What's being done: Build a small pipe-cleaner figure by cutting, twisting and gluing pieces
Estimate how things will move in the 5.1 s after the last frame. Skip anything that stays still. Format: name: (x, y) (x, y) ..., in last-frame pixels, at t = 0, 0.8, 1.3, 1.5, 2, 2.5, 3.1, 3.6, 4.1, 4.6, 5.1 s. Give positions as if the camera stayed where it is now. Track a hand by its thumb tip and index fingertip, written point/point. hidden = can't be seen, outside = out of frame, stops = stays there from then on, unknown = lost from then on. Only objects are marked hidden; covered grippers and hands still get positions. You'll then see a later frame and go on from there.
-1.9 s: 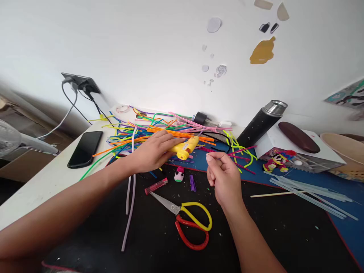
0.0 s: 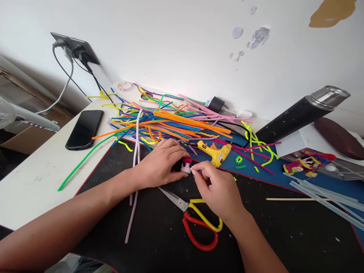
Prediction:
right hand: (196, 171)/(193, 174) (193, 171)/(191, 174) (193, 171)/(189, 172) (193, 172)/(189, 174) (193, 172)/(188, 172) (193, 170)/(189, 172) (194, 170)/(189, 169) (193, 172)/(186, 171) stops

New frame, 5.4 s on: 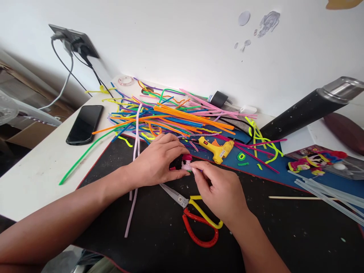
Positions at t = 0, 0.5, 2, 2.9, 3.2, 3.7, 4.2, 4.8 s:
left hand: (190, 172)/(189, 156) (190, 172)/(189, 156) (187, 171)/(190, 157) (186, 160)/(191, 156) (185, 160)/(186, 161) (186, 158)/(183, 163) (181, 149)/(178, 155) (117, 89)/(116, 103)
right hand: (197, 168)/(189, 166) (195, 169)/(186, 167) (204, 163)/(196, 160) (195, 167)/(194, 155) (188, 173)/(192, 153) (187, 172)/(192, 154) stops

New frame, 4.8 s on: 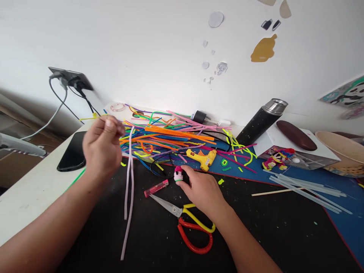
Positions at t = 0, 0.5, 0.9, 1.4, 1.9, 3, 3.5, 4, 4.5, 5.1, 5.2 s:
small pink, white and green pipe-cleaner figure: (178, 174) (178, 174) (178, 175) (178, 175) (178, 175) (179, 175) (183, 169) stops
left hand: (118, 119)/(115, 129) (67, 96)/(83, 121) (176, 158)/(181, 160) (198, 158)/(191, 160) (191, 149)/(184, 152) (179, 183)/(184, 164) (181, 176)/(189, 164) (183, 177)/(189, 164) (159, 138)/(159, 143) (158, 137)/(147, 156) (152, 130)/(142, 150)
right hand: (180, 181)/(181, 168) (180, 181)/(182, 168) (184, 173)/(184, 160) (193, 167)/(188, 153) (201, 162)/(195, 149) (203, 159)/(196, 155) (201, 162)/(193, 156) (199, 162)/(192, 155) (199, 162)/(192, 156) (210, 156)/(203, 153) (223, 150)/(216, 148)

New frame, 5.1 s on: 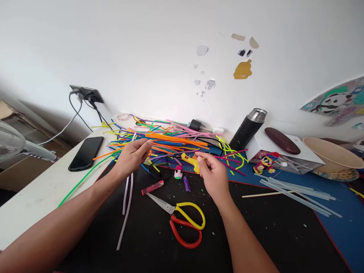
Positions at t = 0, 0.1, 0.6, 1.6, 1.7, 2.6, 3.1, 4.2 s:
long magenta pipe cleaner: (233, 153) (233, 153) (233, 153) (233, 153) (233, 147) (198, 115) (177, 156) (158, 161)
left hand: (155, 140)/(145, 156) (150, 134)/(141, 151) (178, 146)/(182, 142) unknown
right hand: (199, 157)/(195, 155) (210, 151)/(206, 150) (232, 145)/(228, 147) (218, 150)/(210, 148) (211, 154)/(202, 151) (196, 160)/(188, 157) (197, 156)/(192, 158) (189, 160)/(186, 165)

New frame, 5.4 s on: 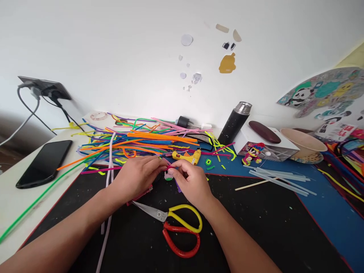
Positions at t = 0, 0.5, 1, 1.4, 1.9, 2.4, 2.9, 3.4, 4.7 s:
long magenta pipe cleaner: (121, 168) (126, 165) (122, 165) (114, 165) (114, 164) (115, 163) (108, 167) (108, 167) (99, 178)
left hand: (163, 166)/(166, 167) (164, 167)/(165, 168) (161, 163)/(164, 165) (164, 164)/(164, 166) (166, 168)/(166, 170) (166, 169)/(165, 169) (159, 163)/(162, 167) (160, 165)/(162, 168) (142, 193)/(137, 194)
right hand: (170, 168)/(170, 171) (171, 166)/(169, 174) (175, 162)/(172, 170) (173, 167)/(171, 170) (175, 172)/(174, 177) (175, 171)/(176, 176) (171, 170)/(169, 176) (169, 170)/(169, 175) (172, 165)/(172, 173)

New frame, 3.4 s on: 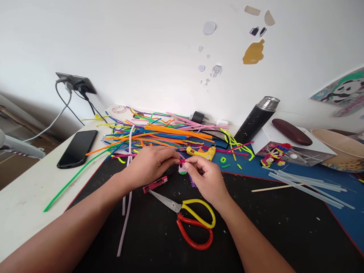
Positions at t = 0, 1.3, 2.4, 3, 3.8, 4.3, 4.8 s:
long magenta pipe cleaner: (135, 155) (126, 164) (168, 155) (175, 145) (178, 153) (180, 155) (178, 158)
red lighter: (155, 184) (160, 181) (187, 163) (190, 159) hidden hidden hidden
left hand: (176, 158)/(178, 162) (158, 183)/(153, 184) (188, 157)/(182, 162) (177, 146)/(177, 154) (178, 155)/(177, 158) (178, 157)/(179, 157) (180, 157)/(178, 160)
right hand: (185, 164)/(184, 168) (189, 160)/(187, 167) (179, 167)/(177, 170) (187, 157)/(183, 165) (189, 158)/(195, 175) stops

